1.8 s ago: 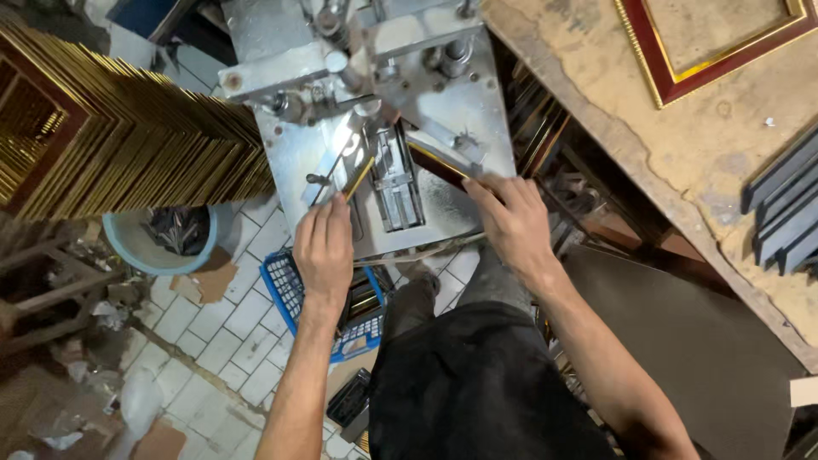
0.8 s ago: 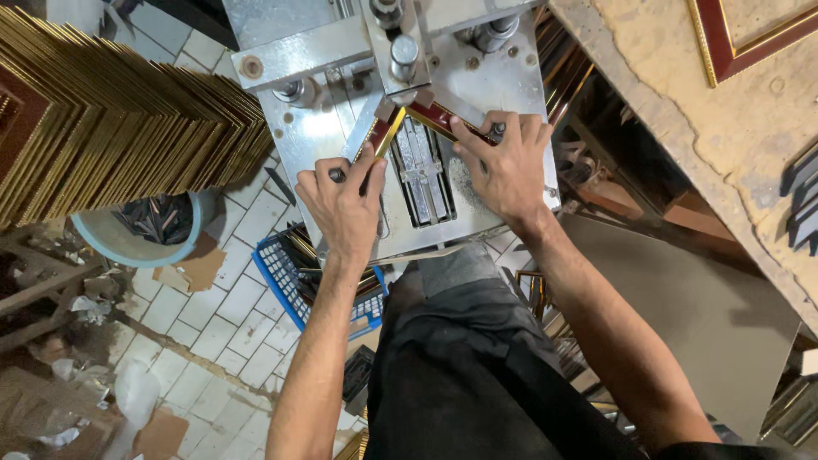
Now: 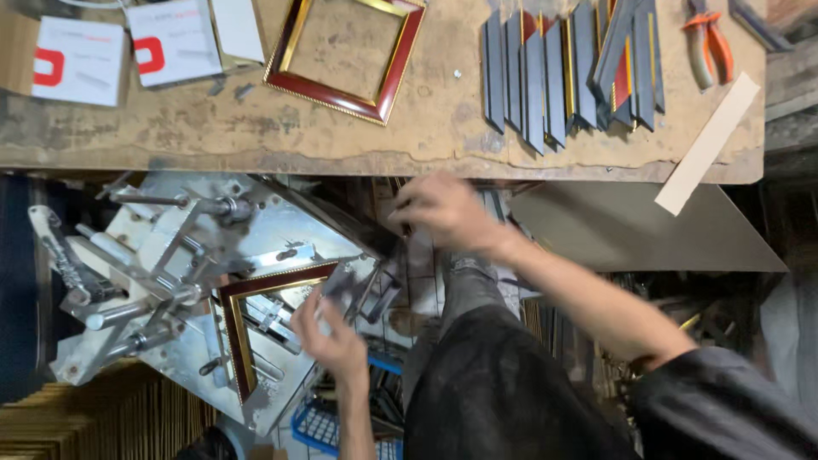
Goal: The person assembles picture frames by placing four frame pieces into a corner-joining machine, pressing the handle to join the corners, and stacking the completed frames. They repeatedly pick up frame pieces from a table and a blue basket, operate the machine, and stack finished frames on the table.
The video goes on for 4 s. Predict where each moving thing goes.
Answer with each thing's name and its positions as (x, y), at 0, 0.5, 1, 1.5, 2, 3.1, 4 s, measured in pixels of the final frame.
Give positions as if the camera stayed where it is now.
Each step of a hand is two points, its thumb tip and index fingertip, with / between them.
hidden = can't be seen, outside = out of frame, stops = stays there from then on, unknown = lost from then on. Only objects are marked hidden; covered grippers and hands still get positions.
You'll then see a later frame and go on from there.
red and gold frame strip: (238, 342) (238, 342) (238, 342) (238, 342) (238, 342) (317, 385) hidden
red and gold frame strip: (279, 280) (279, 280) (279, 280) (308, 307) (328, 306) (239, 329) hidden
red and gold frame strip: (493, 74) (494, 50) (293, 300) (211, 363) (202, 331) (263, 278) hidden
red and gold frame strip: hidden (529, 148) (371, 239) (308, 306) (267, 258) (371, 309) hidden
left hand: (325, 306)/(320, 292) (495, 103)/(473, 95) (327, 326)/(313, 316) (252, 365)/(233, 359) (253, 325)/(231, 322) (266, 358)/(252, 363) (363, 390)/(365, 381)
right hand: (421, 227)/(402, 218) (560, 110)/(534, 103) (419, 238)/(394, 215) (352, 295)/(324, 290) (290, 268)/(272, 258) (318, 267)/(304, 255) (291, 304)/(256, 308)

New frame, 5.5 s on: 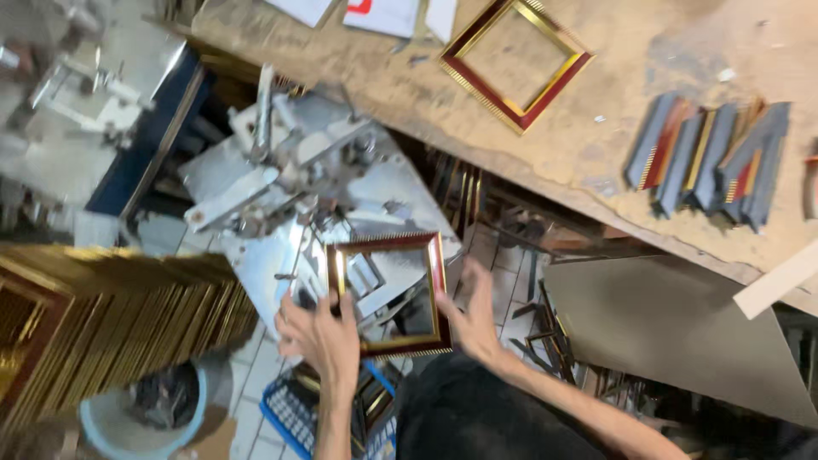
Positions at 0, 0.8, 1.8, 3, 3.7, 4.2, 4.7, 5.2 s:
red and gold picture frame: (389, 294) (538, 53) stops
red and gold frame strip: (649, 141) (661, 133) (318, 278) (314, 248) (299, 273) stops
red and gold frame strip: hidden (656, 158) (468, 202) (365, 222) (365, 233) (365, 233) (365, 233) (375, 266)
red and gold frame strip: hidden hidden hidden hidden (677, 166) (687, 141) (422, 248) (295, 274)
red and gold frame strip: hidden hidden hidden hidden hidden (673, 188) (516, 223) (385, 277)
left hand: (350, 299)/(337, 303) (642, 175)/(621, 153) (319, 319)/(306, 301) (326, 265)/(314, 258) (345, 280)/(339, 273) (643, 196)/(624, 182) (420, 292)/(407, 283) (304, 298)/(295, 283)
right hand: (438, 295)/(468, 259) (679, 183)/(655, 164) (506, 205)/(498, 196) (370, 233)/(375, 221) (505, 200)/(489, 185) (700, 197)/(680, 188) (558, 245)/(541, 225) (420, 281)/(403, 263)

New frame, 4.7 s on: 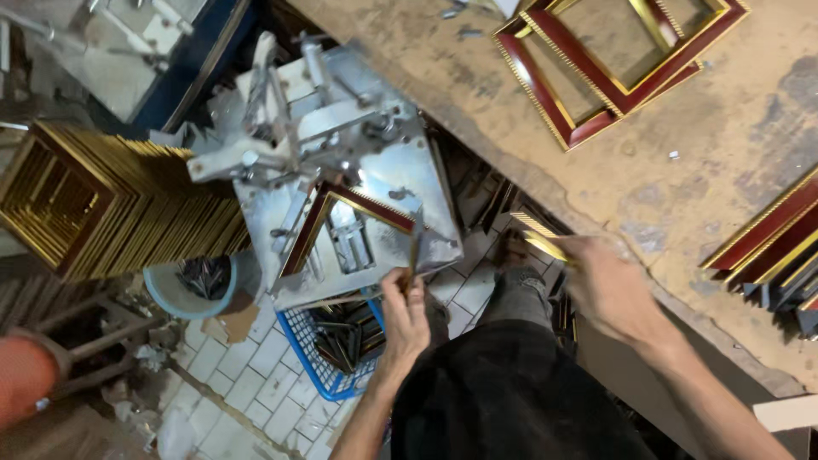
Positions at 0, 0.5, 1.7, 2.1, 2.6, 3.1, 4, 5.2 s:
red and gold frame strip: (304, 233) (304, 233) (304, 233) (337, 291) hidden hidden hidden hidden
red and gold frame strip: (371, 208) (381, 244) (389, 257) (398, 285) hidden hidden hidden hidden
red and gold frame strip: (414, 256) (287, 246) (293, 210) (316, 252) hidden hidden hidden hidden
red and gold frame strip: (543, 239) (390, 256) (382, 193) (430, 258) hidden hidden hidden hidden
red and gold picture frame: hidden hidden hidden hidden (367, 243) (360, 246) (361, 244) (489, 179)
left hand: (415, 284)/(408, 270) (308, 257)/(302, 240) (338, 228)/(329, 214) (371, 288)/(374, 271) (338, 225)/(327, 214) (327, 246)/(293, 237) (334, 235)/(321, 223) (384, 290)/(372, 270)
right hand: (581, 277)/(571, 250) (423, 269)/(409, 248) (384, 206)/(390, 192) (405, 244)/(372, 225) (391, 209)/(387, 192) (399, 221)/(383, 196) (390, 217)/(390, 203) (471, 269)/(475, 235)

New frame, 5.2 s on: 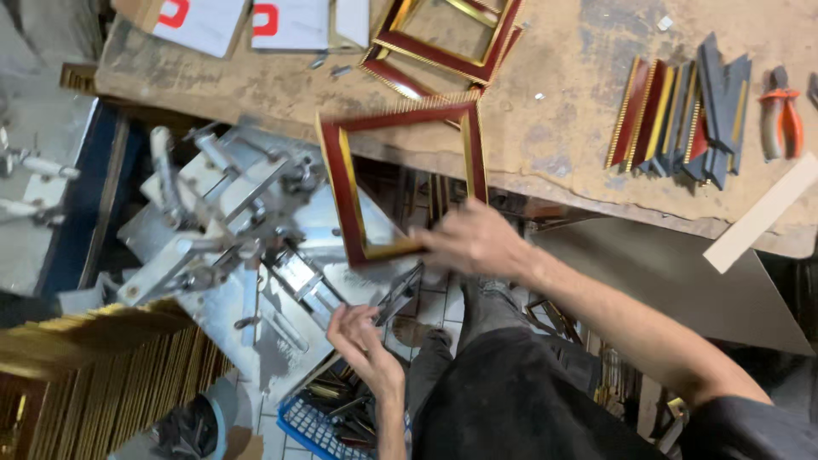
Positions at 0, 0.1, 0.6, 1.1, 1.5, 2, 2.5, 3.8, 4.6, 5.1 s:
red and gold picture frame: (406, 179) (440, 56) (457, 38) stops
red and gold frame strip: (626, 112) (626, 112) (626, 112) (569, 98) (313, 297) (254, 288) (256, 285) hidden hidden (265, 292)
red and gold frame strip: hidden hidden (662, 104) (632, 144) (397, 242) (301, 244) (300, 245) (328, 248) stops
red and gold frame strip: hidden hidden hidden hidden hidden hidden hidden (675, 117) (642, 91) (535, 154)
red and gold frame strip: hidden hidden hidden hidden hidden hidden hidden (741, 94) (696, 96) (520, 137)
left hand: (366, 323)/(346, 312) (381, 283)/(356, 272) (612, 169)/(580, 142) (539, 162)/(526, 143) (322, 333)/(309, 319) (283, 297)/(265, 287) (288, 295)/(271, 286) (358, 272)/(340, 263) (604, 144)/(584, 145) (534, 193)/(520, 180)
right hand: (431, 263)/(419, 231) (430, 145)/(425, 110) (677, 98)/(648, 76) (672, 128)/(649, 114) (446, 239)/(435, 227) (338, 250)/(326, 236) (332, 252)/(322, 239) (541, 156)/(557, 136) (693, 134)/(699, 130) (537, 188)/(534, 170)

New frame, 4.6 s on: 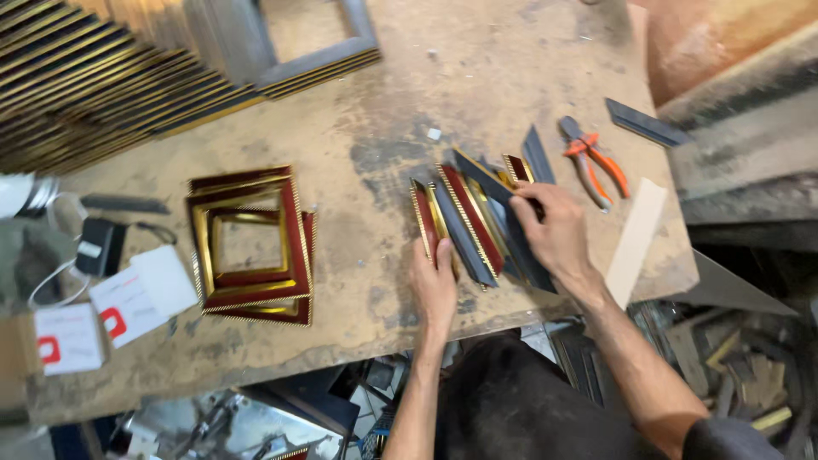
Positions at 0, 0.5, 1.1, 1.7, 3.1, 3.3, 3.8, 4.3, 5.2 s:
red and gold frame strip: (426, 224) (347, 359) outside outside outside outside hidden hidden hidden
red and gold frame strip: (488, 181) (350, 311) (325, 452) outside outside outside hidden hidden hidden
left hand: (447, 241)/(436, 241) (399, 336)/(385, 323) outside outside outside/(309, 458) outside outside outside outside
right hand: (516, 201)/(520, 192) (401, 326)/(391, 310) (356, 449)/(334, 429) (320, 451)/(305, 447) (283, 449)/(276, 443) (313, 452)/(288, 458) (286, 428)/(272, 424) (278, 442)/(260, 430) (298, 454)/(260, 432)

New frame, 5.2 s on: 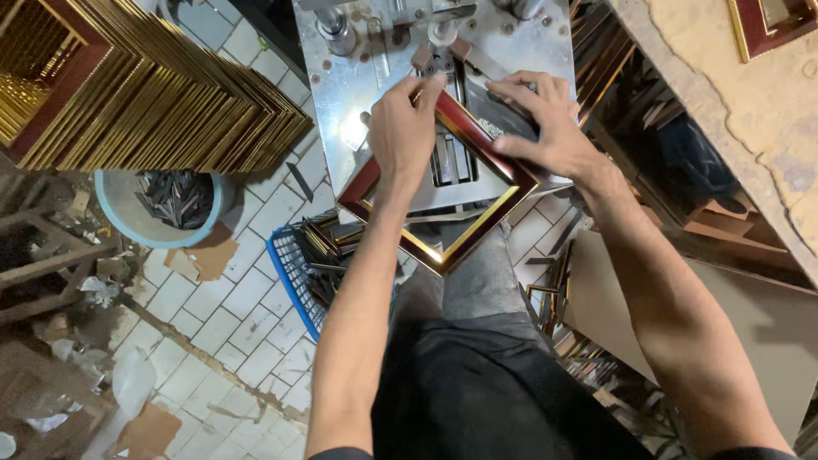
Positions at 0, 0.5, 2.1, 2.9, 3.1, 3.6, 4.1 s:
red and gold picture frame: (438, 176) (453, 153) outside outside outside hidden hidden
red and gold frame strip: hidden hidden outside outside (648, 155) (393, 113) (413, 90)
red and gold frame strip: hidden hidden hidden hidden (773, 272) (498, 125) (484, 97)
left hand: (441, 80)/(429, 93) (412, 126)/(402, 106) (805, 192)/(787, 160) (800, 180)/(791, 166) (603, 191)/(566, 194) (398, 155)/(392, 132) (416, 133)/(405, 110)
right hand: (495, 152)/(493, 91) (491, 125)/(498, 105) outside unknown

